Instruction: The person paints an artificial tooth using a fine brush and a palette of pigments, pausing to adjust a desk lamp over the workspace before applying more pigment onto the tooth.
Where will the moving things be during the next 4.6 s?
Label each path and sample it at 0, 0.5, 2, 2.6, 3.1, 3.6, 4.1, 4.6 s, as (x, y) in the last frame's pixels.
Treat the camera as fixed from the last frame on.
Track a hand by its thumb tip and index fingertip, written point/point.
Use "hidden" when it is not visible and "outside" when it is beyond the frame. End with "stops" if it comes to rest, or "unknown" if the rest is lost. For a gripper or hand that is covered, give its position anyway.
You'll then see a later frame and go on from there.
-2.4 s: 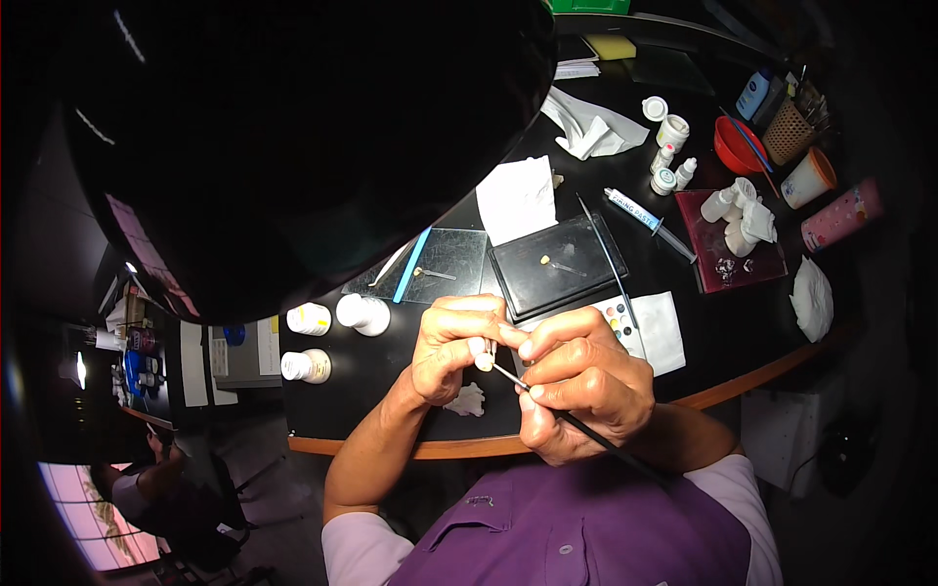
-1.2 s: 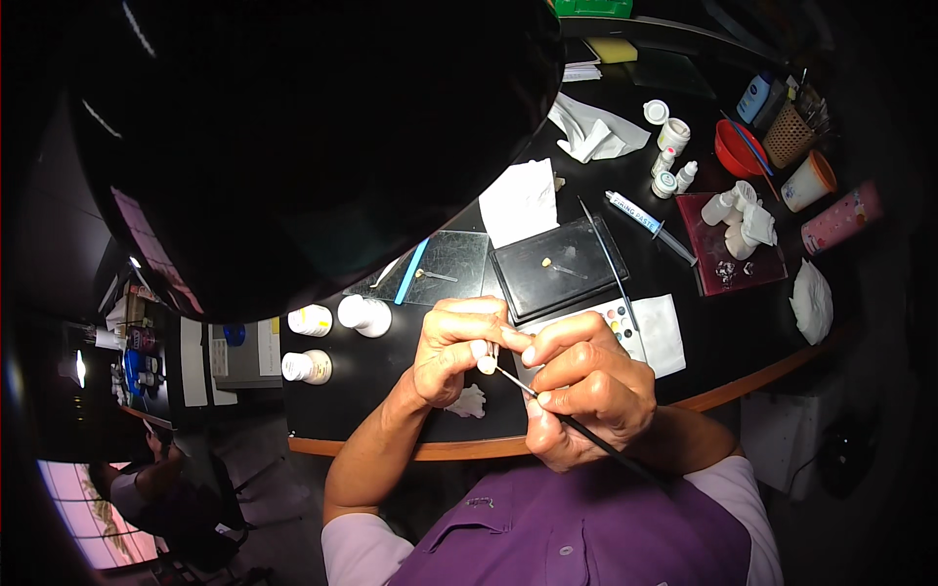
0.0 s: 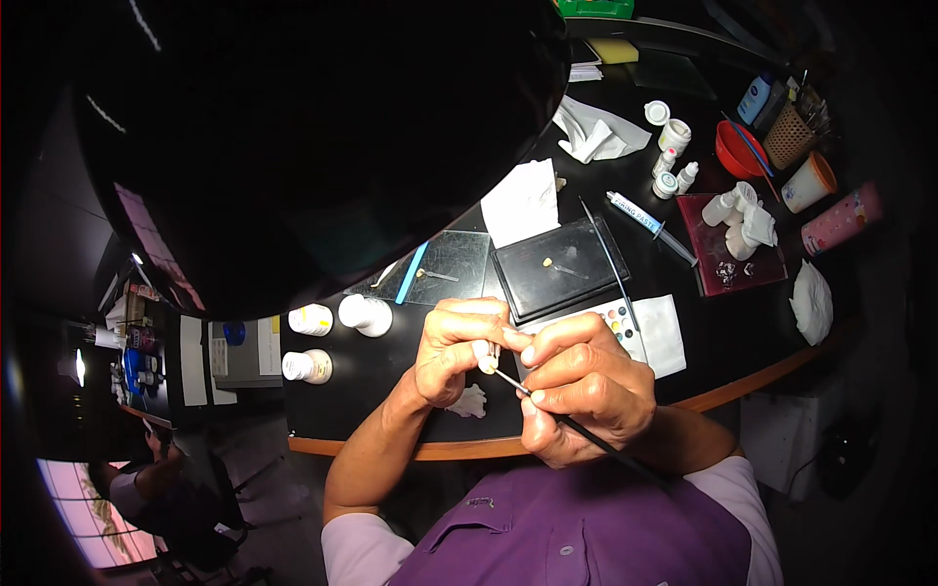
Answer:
fine black-handled brush: (567, 420) (566, 424) (638, 377) (627, 394) (628, 397) (631, 405) (633, 404) (634, 397)
artificial tooth: (488, 365) (488, 365) (542, 368) (539, 368) (534, 370) stops
metal crown-holding tweezers: (494, 350) (494, 350) (531, 353) (527, 354) stops
left hand: (487, 350)/(524, 339) (480, 349)/(528, 333) (513, 357)/(548, 323) (508, 362)/(546, 325) (507, 362)/(545, 325) (503, 369)/(547, 332) (505, 367)/(549, 329) (513, 363)/(549, 327)
right hand: (527, 394)/(545, 397) (527, 399)/(540, 399) (592, 369)/(605, 367) (579, 377)/(598, 378) (582, 373)/(596, 379) (584, 379)/(599, 388) stops

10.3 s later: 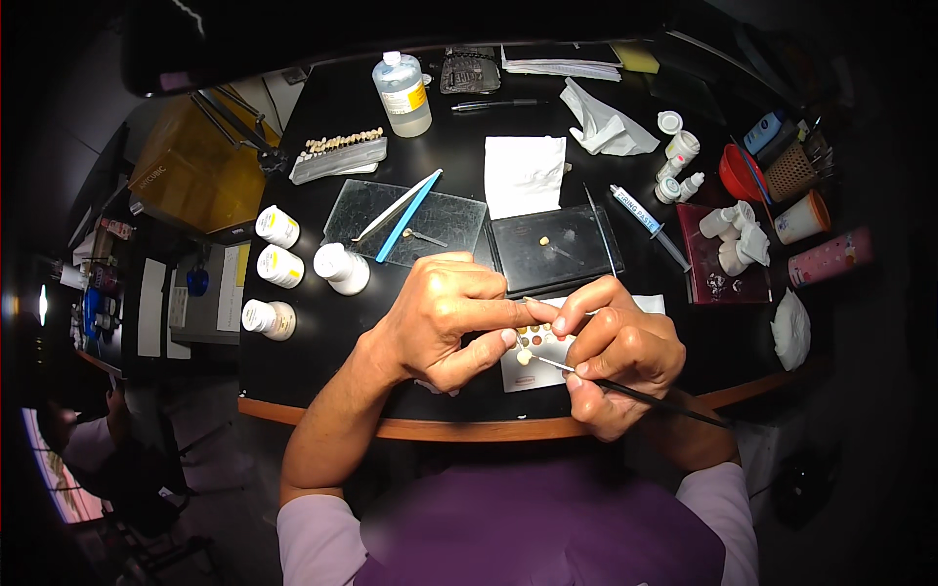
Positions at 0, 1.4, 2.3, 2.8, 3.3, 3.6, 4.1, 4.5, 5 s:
fine black-handled brush: (627, 391) (625, 394) (560, 367) (559, 372) (616, 353) (595, 359) (602, 373) stops
artificial tooth: (525, 356) (523, 355) (521, 238) (528, 238) (514, 220) (535, 250) (551, 267) stops
metal crown-holding tweezers: (519, 338) (517, 337) (499, 243) (506, 242) (500, 238) (517, 266) (532, 283) stops
left hand: (504, 339)/(550, 306) (504, 337)/(546, 309) (498, 250)/(510, 233) (501, 250)/(515, 230) (500, 249)/(518, 246) (517, 275)/(533, 272) (534, 297)/(548, 288) (536, 302)/(551, 294) (529, 297)/(550, 295)
right hand: (573, 369)/(593, 371) (569, 369)/(587, 372) (525, 342)/(522, 329) (529, 340)/(526, 331) (569, 312)/(588, 309) (559, 324)/(592, 317) (571, 322)/(604, 334) (567, 321)/(601, 339) (561, 319)/(591, 332)

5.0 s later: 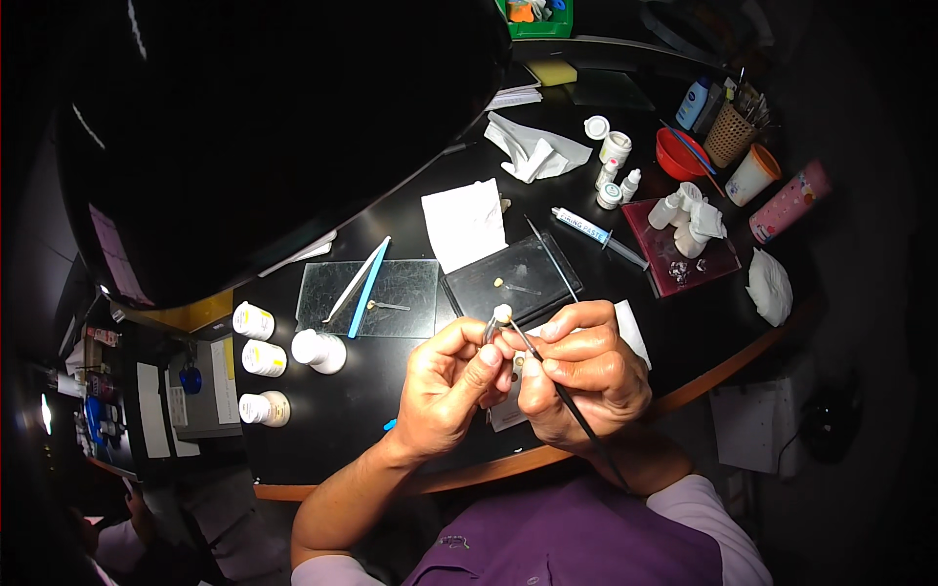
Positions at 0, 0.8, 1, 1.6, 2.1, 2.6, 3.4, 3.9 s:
left hand: (489, 343)/(510, 336) (491, 344)/(509, 334) (491, 342)/(508, 334) (490, 347)/(500, 343) (492, 346)/(503, 340) (485, 344)/(503, 341) (480, 341)/(501, 340) (466, 331)/(497, 346)

